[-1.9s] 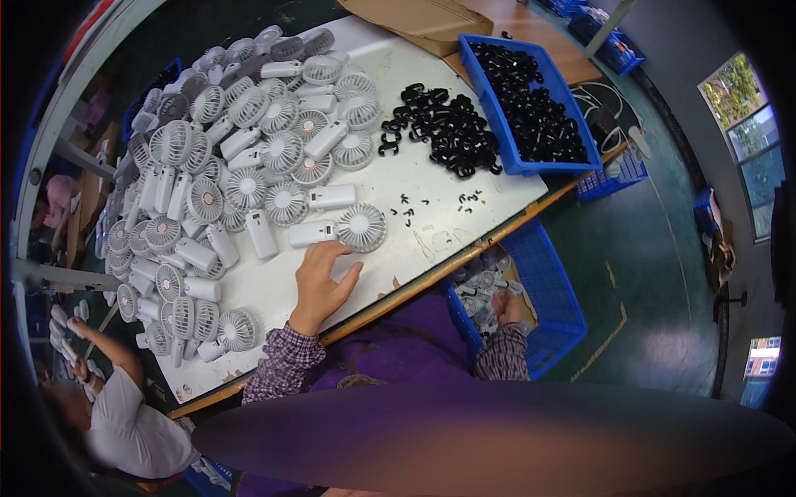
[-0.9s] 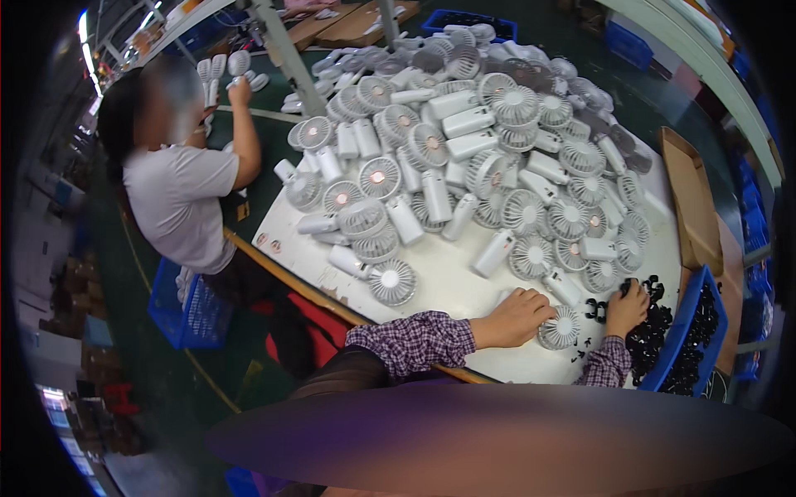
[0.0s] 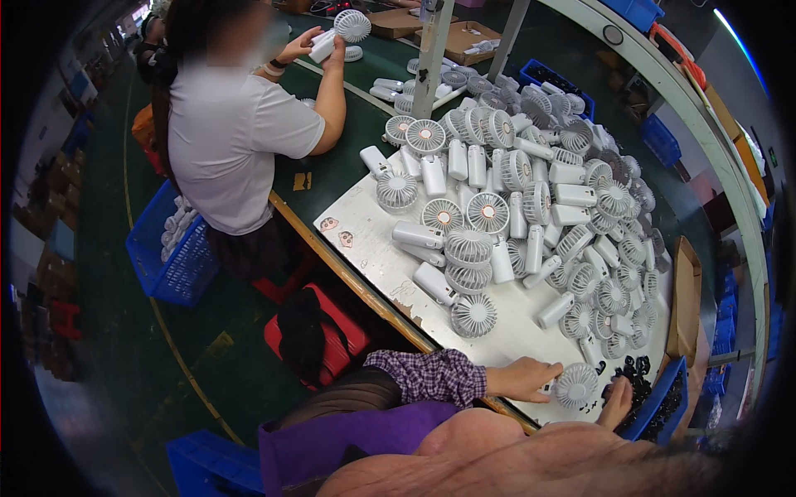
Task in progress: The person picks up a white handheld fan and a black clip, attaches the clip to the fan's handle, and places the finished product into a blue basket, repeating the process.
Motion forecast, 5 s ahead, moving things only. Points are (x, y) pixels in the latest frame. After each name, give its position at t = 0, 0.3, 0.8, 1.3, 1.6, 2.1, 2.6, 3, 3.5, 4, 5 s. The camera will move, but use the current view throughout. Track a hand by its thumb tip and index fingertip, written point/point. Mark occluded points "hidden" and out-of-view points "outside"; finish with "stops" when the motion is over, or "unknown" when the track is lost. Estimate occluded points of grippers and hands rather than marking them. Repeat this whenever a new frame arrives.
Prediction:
white handheld fan: (566, 386) (552, 403) (541, 409) (539, 403) (559, 371) (575, 372) (574, 383) (580, 377) (574, 381) (571, 398) (574, 424)
black clip: hidden hidden hidden (604, 367) (601, 368) (601, 381) (595, 379) (597, 384) (575, 396) (552, 406) hidden
left hand: (546, 399)/(554, 375) (531, 420)/(539, 391) (535, 419)/(525, 405) (524, 408)/(516, 411) (545, 382)/(538, 380) (558, 392)/(553, 385) (552, 405)/(551, 397) (559, 404)/(557, 394) (554, 406)/(546, 391) (548, 413)/(540, 403) (546, 433)/(539, 449)
right hand: (621, 382)/(618, 378) (583, 397)/(579, 392) (568, 394)/(562, 391) (575, 412)/(572, 410) (597, 374)/(598, 366) (604, 386)/(607, 377) (597, 382)/(598, 379) (593, 389)/(592, 389) (567, 411)/(566, 405) (550, 418)/(545, 404) (568, 435)/(568, 410)

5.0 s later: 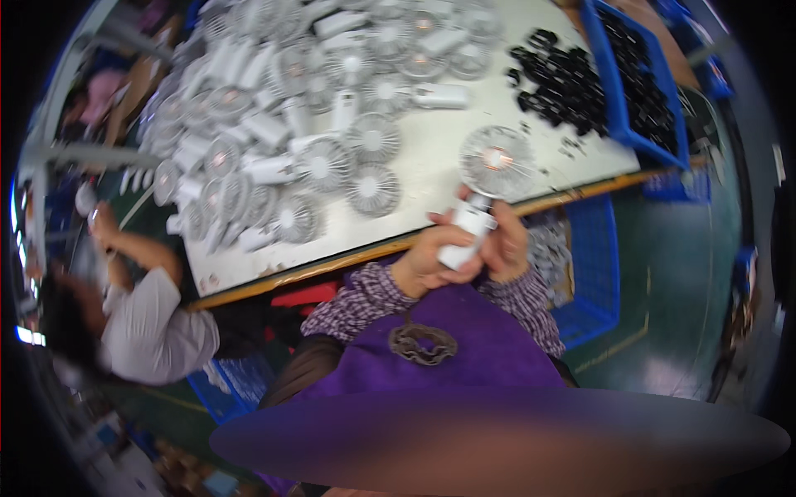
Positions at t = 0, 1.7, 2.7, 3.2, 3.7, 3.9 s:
white handheld fan: (306, 166) (474, 225) (452, 178) (456, 164) (472, 188) (483, 191)
black clip: hidden hidden (530, 83) (465, 191) (453, 212) (468, 213)
left hand: (464, 233)/(483, 252) (481, 246)/(469, 227) (455, 212)/(458, 201) (463, 200)/(452, 190) (466, 218)/(456, 216) (472, 209)/(469, 215)
right hand: (500, 204)/(471, 179) (491, 200)/(487, 184) (535, 88)/(535, 88) (468, 206)/(463, 215) (474, 222)/(472, 241) (489, 228)/(485, 233)

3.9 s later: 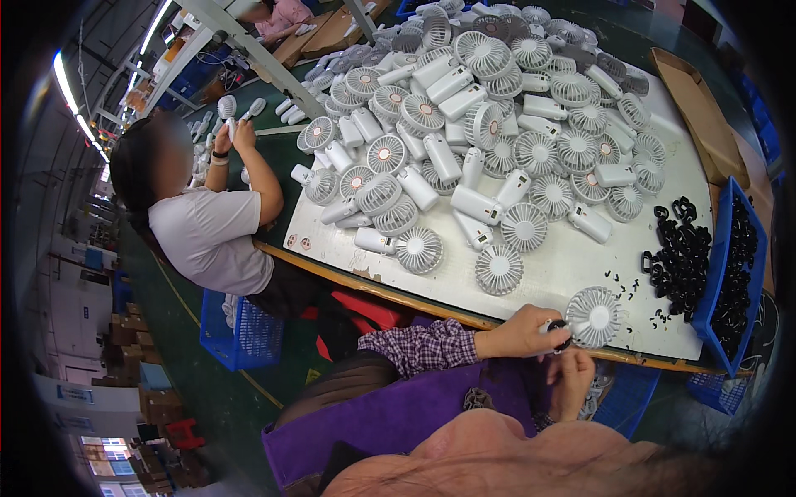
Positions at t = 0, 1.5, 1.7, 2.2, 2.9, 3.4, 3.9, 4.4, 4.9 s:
white handheld fan: (505, 219) (496, 215) (514, 221) (554, 342) (542, 276) (567, 272) (566, 311) (559, 307) hidden
black clip: hidden hidden hidden hidden (638, 251) (557, 298) (559, 319) hidden hidden
left hand: (568, 332)/(560, 335) (474, 214)/(486, 196) (487, 225)/(497, 208) (545, 371)/(552, 342) (541, 302)/(544, 294) (563, 306)/(551, 297) (566, 309)/(564, 348) (544, 330)/(549, 355) (466, 243)/(492, 229)
right hand: (567, 353)/(561, 356) (564, 401)/(575, 403) (597, 393)/(597, 389) (587, 335)/(597, 323) (636, 255)/(640, 255) (559, 318)/(557, 320) (601, 299)/(601, 279) (576, 336)/(568, 299) (555, 415)/(562, 411)

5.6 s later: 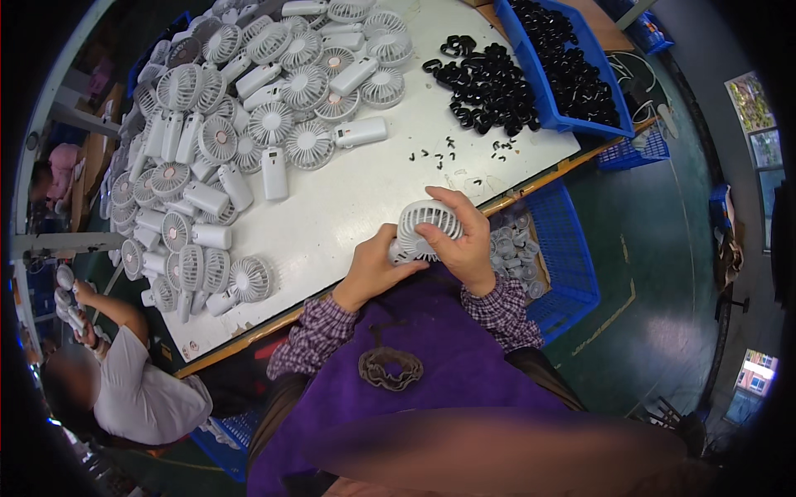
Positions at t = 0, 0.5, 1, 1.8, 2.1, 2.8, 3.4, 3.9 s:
white handheld fan: (422, 235) (366, 222) (362, 211) (389, 209) (398, 206) (525, 231) hidden hidden
black clip: hidden hidden (452, 108) (379, 232) (392, 219) hidden hidden hidden
white handheld fan: (243, 285) (243, 285) (243, 285) (243, 285) (243, 285) (243, 285) (243, 285) (259, 290)
white handheld fan: (190, 276) (190, 276) (190, 276) (190, 276) (190, 276) (190, 276) (190, 276) (216, 264)
white handheld fan: (213, 277) (213, 277) (213, 277) (213, 277) (213, 277) (213, 277) (213, 277) (241, 274)
left hand: (419, 266)/(403, 236) (347, 223)/(364, 238) (354, 230)/(363, 227) (369, 217)/(386, 231) (379, 217)/(422, 244) (374, 276)/(385, 274) (209, 347)/(207, 346) (209, 285)/(202, 286)
right hand: (426, 227)/(432, 191) (440, 118)/(453, 117) (457, 107)/(457, 110) (437, 214)/(420, 178) (396, 170)/(398, 160) (537, 241)/(508, 216) (515, 227)/(509, 226) (263, 295)/(231, 276)

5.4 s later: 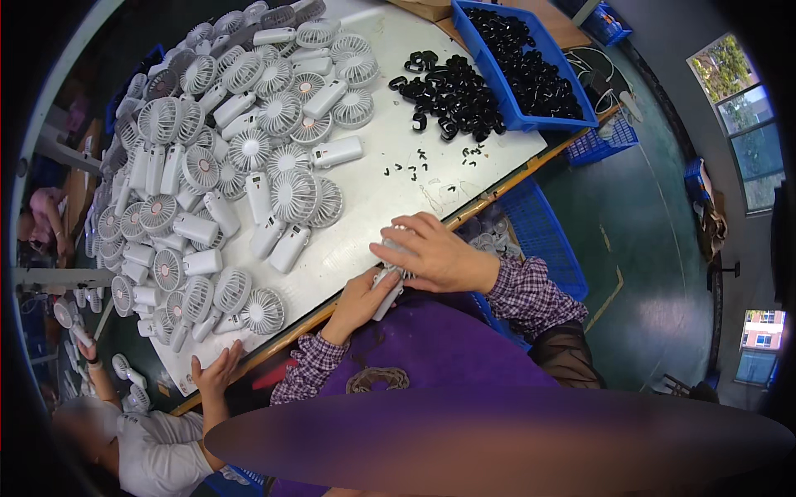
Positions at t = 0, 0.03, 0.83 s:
white handheld fan: (393, 271) (392, 272) (365, 269)
left hand: (393, 276)/(393, 281) (392, 275)/(396, 284) (370, 286)/(370, 287)
right hand: (409, 281)/(375, 249) (408, 283)/(372, 253) (421, 65)/(432, 51)

